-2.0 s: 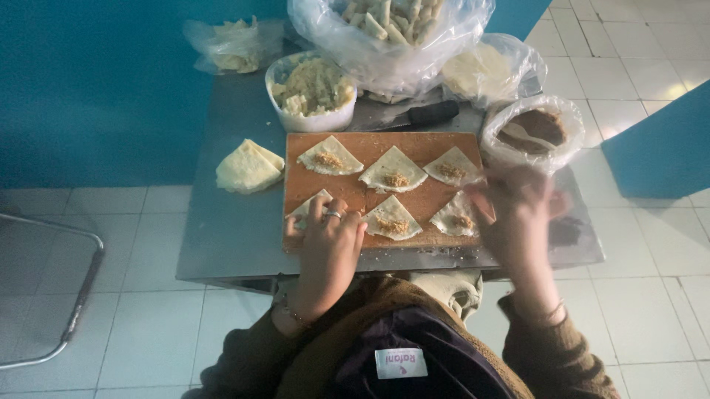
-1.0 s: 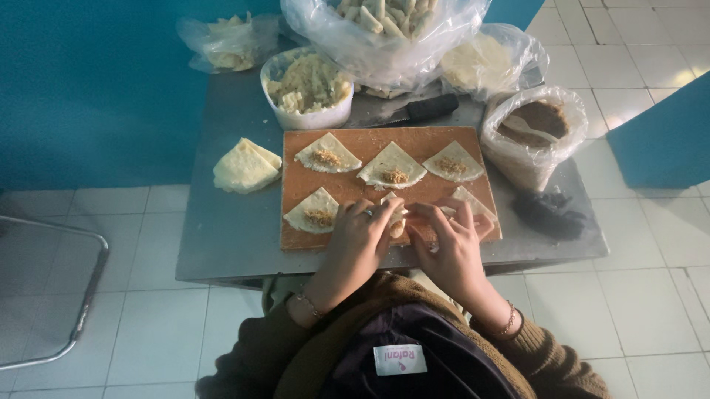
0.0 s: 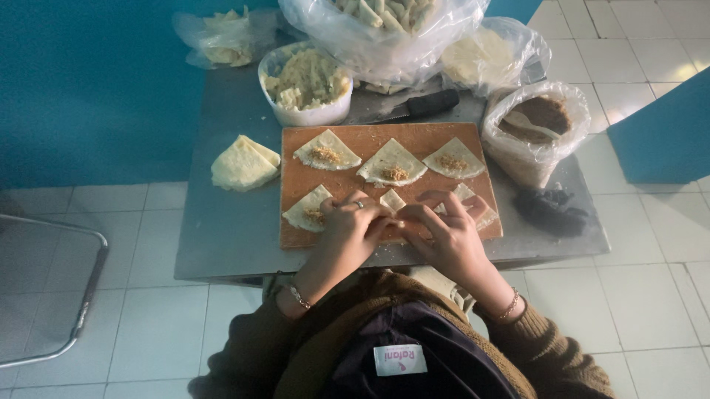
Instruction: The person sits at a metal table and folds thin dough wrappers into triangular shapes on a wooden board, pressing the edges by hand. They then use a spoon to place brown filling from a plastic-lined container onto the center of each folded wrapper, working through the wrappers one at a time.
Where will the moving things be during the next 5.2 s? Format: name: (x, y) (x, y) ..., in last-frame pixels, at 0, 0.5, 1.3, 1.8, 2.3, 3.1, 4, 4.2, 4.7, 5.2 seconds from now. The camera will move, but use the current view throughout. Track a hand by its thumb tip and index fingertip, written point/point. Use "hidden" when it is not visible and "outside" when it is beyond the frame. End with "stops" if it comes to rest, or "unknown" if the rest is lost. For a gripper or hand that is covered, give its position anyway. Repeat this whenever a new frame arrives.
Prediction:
dough wrapper with brown filling: (393, 208) (392, 204) (391, 202) (390, 200) (388, 187) (392, 189) hidden hidden hidden hidden
dough wrapper with brown filling: (309, 212) (309, 212) (309, 212) (309, 212) (309, 212) (309, 212) (323, 210) (321, 210) (327, 210) (320, 217)
left hand: (389, 222)/(391, 219) (384, 219)/(383, 207) (382, 216)/(380, 208) (380, 214)/(388, 199) (372, 207)/(383, 190) (292, 200)/(286, 193) (296, 215)/(294, 212) (301, 215)/(295, 211) (328, 207)/(328, 185) (312, 232)/(321, 192)
right hand: (404, 234)/(405, 215) (400, 222)/(398, 211) (400, 218)/(398, 206) (406, 215)/(397, 204) (411, 212)/(392, 189) (397, 200)/(393, 187) (353, 228)/(355, 212) (348, 225)/(351, 212) (346, 217)/(349, 194) (338, 215)/(326, 189)

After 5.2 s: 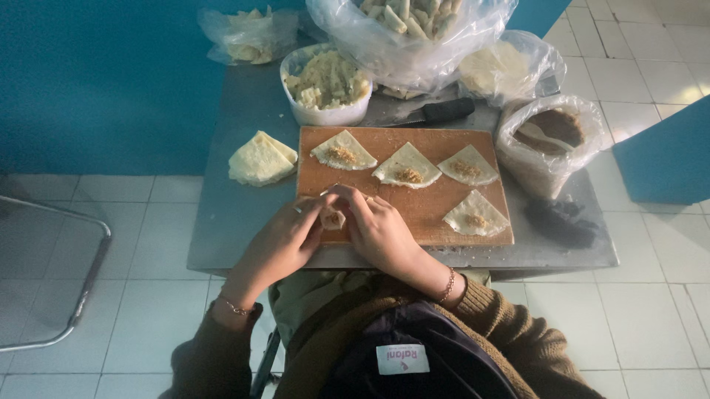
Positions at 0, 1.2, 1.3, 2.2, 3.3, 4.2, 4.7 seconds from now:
dough wrapper with brown filling: (332, 216) (330, 200) (330, 199) (329, 194) (330, 178) hidden hidden
left hand: (320, 232)/(332, 192) (326, 207)/(326, 200) (326, 205)/(324, 198) (327, 207)/(320, 196) (317, 193)/(324, 181) (323, 149)/(319, 153) (337, 141)/(342, 133)
right hand: (347, 216)/(337, 189) (341, 211)/(335, 200) (338, 213)/(336, 207) (336, 208)/(336, 200) (350, 197)/(333, 176) (394, 98)/(410, 66) (369, 160)/(377, 149)

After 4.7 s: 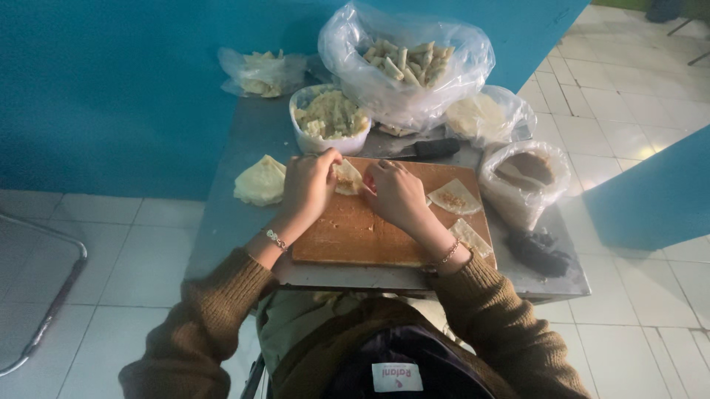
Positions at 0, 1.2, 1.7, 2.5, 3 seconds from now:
dough wrapper with brown filling: (346, 178) (344, 174) (342, 171) (340, 167) (339, 164)
left hand: (333, 171)/(338, 164) (335, 184)/(338, 179) (337, 180)/(335, 173) (337, 182)/(337, 171) (326, 176)/(337, 165)
right hand: (362, 191)/(370, 181) (347, 187)/(347, 152) (345, 177)/(345, 168) (344, 183)/(343, 172) (348, 184)/(344, 177)

